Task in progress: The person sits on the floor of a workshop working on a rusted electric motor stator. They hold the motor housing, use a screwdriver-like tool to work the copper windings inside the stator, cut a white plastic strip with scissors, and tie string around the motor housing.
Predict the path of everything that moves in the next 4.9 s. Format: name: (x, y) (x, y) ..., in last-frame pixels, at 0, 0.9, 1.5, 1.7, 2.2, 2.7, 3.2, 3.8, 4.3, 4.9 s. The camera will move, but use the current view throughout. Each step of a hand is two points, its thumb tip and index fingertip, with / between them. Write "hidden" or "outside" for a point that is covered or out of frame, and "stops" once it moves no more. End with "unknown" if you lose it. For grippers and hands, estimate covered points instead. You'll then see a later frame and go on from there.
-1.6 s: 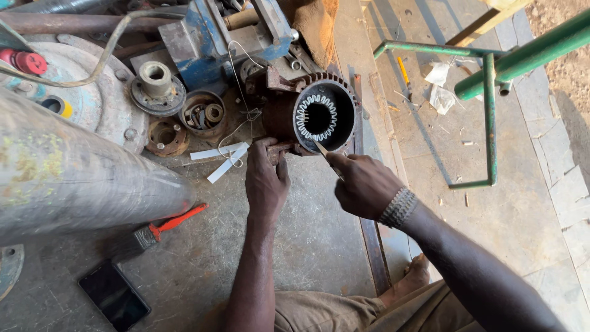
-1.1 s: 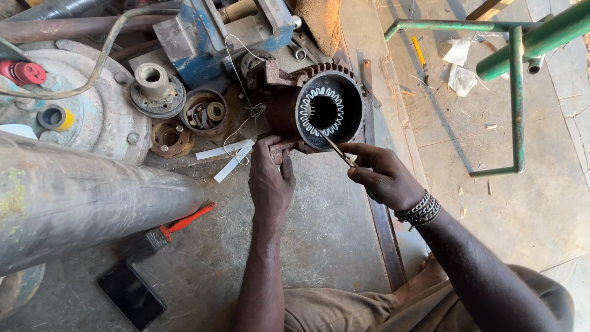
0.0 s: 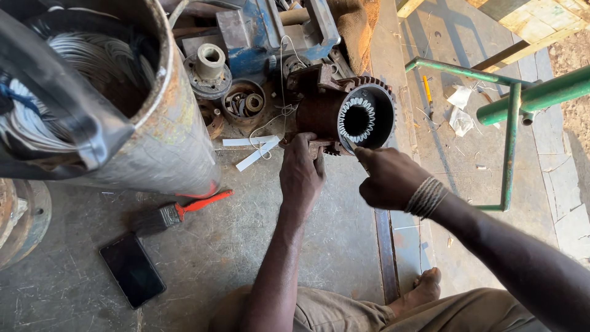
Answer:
rusty motor stator housing: (345, 113) (338, 121) (323, 129) (333, 125) (330, 120) (321, 117) (319, 115) (322, 113) (339, 116) (342, 115)
green-handled scissors: (358, 152) (412, 176) (377, 205) (386, 201) (410, 193) (421, 179) (424, 176) (394, 175) (373, 127) (371, 110)
left hand: (321, 151)/(309, 138) (306, 154)/(296, 142) (284, 160)/(273, 145) (290, 161)/(264, 122) (306, 124)/(293, 68) (305, 112)/(291, 81) (302, 107)/(287, 75) (312, 107)/(293, 79) (331, 108)/(313, 78) (334, 108)/(320, 81)
right hand: (372, 181)/(357, 151) (404, 198)/(410, 162) (376, 226)/(372, 194) (384, 222)/(382, 192) (408, 214)/(405, 178) (416, 206)/(419, 169) (418, 201)/(423, 165) (396, 198)/(393, 168) (377, 147)/(376, 121) (395, 116)/(367, 110)

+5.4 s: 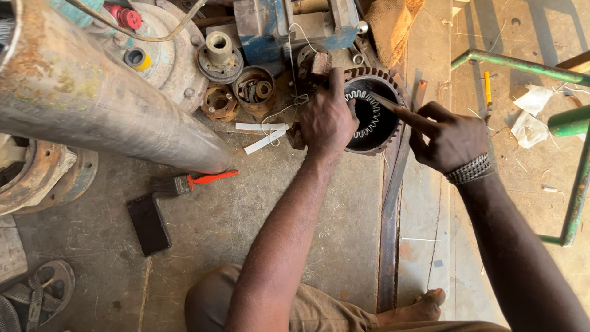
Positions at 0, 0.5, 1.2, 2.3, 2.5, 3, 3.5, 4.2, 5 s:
green-handled scissors: (391, 106) (390, 104) (395, 116) hidden hidden (387, 95) (395, 98) (399, 103) (400, 101)
left hand: (353, 101)/(336, 71) (354, 101)/(337, 72) (355, 100)/(339, 69) (366, 107)/(355, 75) (363, 105)/(354, 71) (359, 106)/(353, 73) (360, 103)/(350, 72) (361, 105)/(352, 61) (363, 103)/(358, 63)
right hand: (412, 128)/(397, 113) (411, 123)/(392, 106) (403, 134)/(396, 111) (397, 110)/(415, 110) (388, 105)/(405, 90) (421, 107)/(396, 95) (399, 107)/(390, 97) (412, 117)/(402, 102) (407, 113)/(402, 106)

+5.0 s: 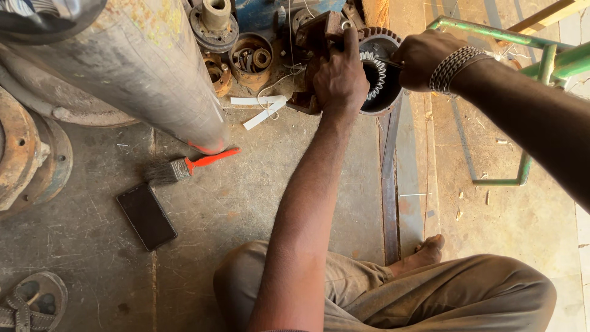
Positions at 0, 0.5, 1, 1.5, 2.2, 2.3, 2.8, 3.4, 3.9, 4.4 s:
green-handled scissors: (393, 64) (394, 63) (395, 63) (395, 63) (395, 66) (394, 65) (392, 62) hidden hidden (409, 136)
left hand: (354, 68)/(351, 27) (354, 71)/(348, 29) (353, 70)/(347, 21) (356, 63)/(350, 24) (357, 59)/(353, 27) (359, 58)/(355, 27) (360, 57)/(357, 27) (361, 61)/(355, 29) (353, 68)/(348, 25) (350, 65)/(337, 30)
right hand: (400, 74)/(393, 69) (396, 69)/(391, 49) (409, 73)/(390, 67) (402, 68)/(391, 65) (404, 68)/(395, 67) (402, 67)/(392, 67) (409, 70)/(396, 64) (408, 63)/(393, 43) (417, 64)/(410, 52) (408, 153)/(407, 133)

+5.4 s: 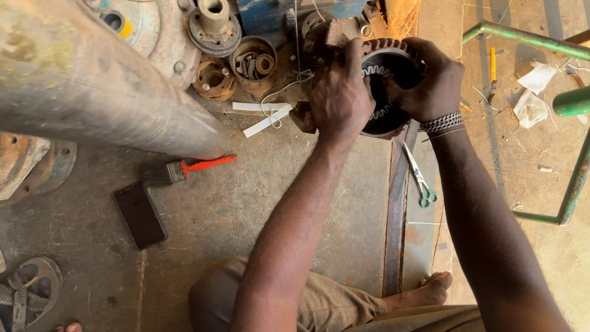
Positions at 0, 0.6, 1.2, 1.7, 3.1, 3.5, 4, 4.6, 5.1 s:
rusty motor stator housing: (371, 88) (372, 87) (373, 87) (373, 87) (361, 85) (352, 126) (343, 158) (365, 147) (374, 142)
left hand: (363, 76)/(355, 43) (366, 77)/(357, 41) (367, 76)/(357, 36) (363, 79)/(353, 39) (319, 101)/(315, 108) (306, 141)/(310, 152) (313, 169)/(306, 183) (371, 142)/(351, 154) (392, 124)/(376, 139)
right hand: (387, 77)/(406, 40) (392, 81)/(408, 43) (394, 79)/(408, 41) (412, 90)/(413, 40) (389, 104)/(405, 55) (384, 145)/(391, 100) (375, 176)/(380, 133) (396, 176)/(408, 149) (406, 180)/(410, 154)

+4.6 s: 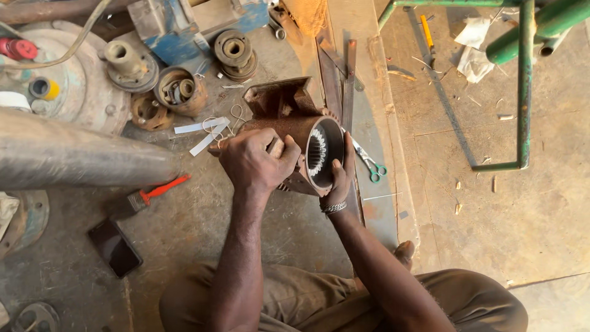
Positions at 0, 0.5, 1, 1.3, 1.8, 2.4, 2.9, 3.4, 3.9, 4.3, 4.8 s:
rusty motor stator housing: (295, 140) (303, 133) (302, 137) (300, 136) (288, 137) (259, 136) (237, 138) (243, 139) (307, 137) (315, 133) (322, 127)
left hand: (288, 136)/(272, 150) (308, 114)/(295, 131) (290, 112)/(276, 125) (290, 112)/(277, 128) (300, 125)/(288, 136) (275, 129)/(254, 100) (179, 136)/(186, 129) (199, 152)/(199, 141) (243, 158)/(244, 144) (250, 157)/(255, 146) (269, 159)/(268, 150)
right hand: (336, 160)/(347, 132) (347, 162)/(351, 136) (334, 167)/(346, 142) (330, 169)/(344, 141) (319, 178)/(328, 154) (297, 168)/(301, 150) (286, 172)/(285, 151) (290, 179)/(288, 151) (342, 168)/(342, 157) (342, 155)/(342, 144) (345, 152)/(344, 135)

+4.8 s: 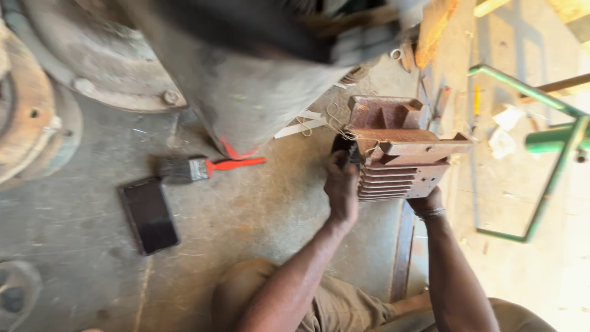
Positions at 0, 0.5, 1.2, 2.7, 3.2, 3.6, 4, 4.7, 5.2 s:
rusty motor stator housing: (398, 152) (401, 152) (402, 148) (396, 149) (395, 149) (395, 149) (394, 150) (380, 155) (332, 151)
left hand: (349, 166)/(340, 154) (339, 170)/(341, 153) (347, 163)/(347, 152) (350, 149)/(353, 147) (346, 157)/(349, 150) (351, 152)/(356, 151) (344, 160)/(351, 153) (348, 128)/(354, 132) (293, 137)/(299, 139)
right hand: (397, 181)/(402, 164) (397, 173)/(403, 151) (397, 173)/(404, 152) (421, 163)/(404, 151) (426, 161)/(408, 149) (428, 158)/(406, 149) (423, 161)/(403, 152) (395, 182)/(393, 168) (376, 177)/(380, 169)

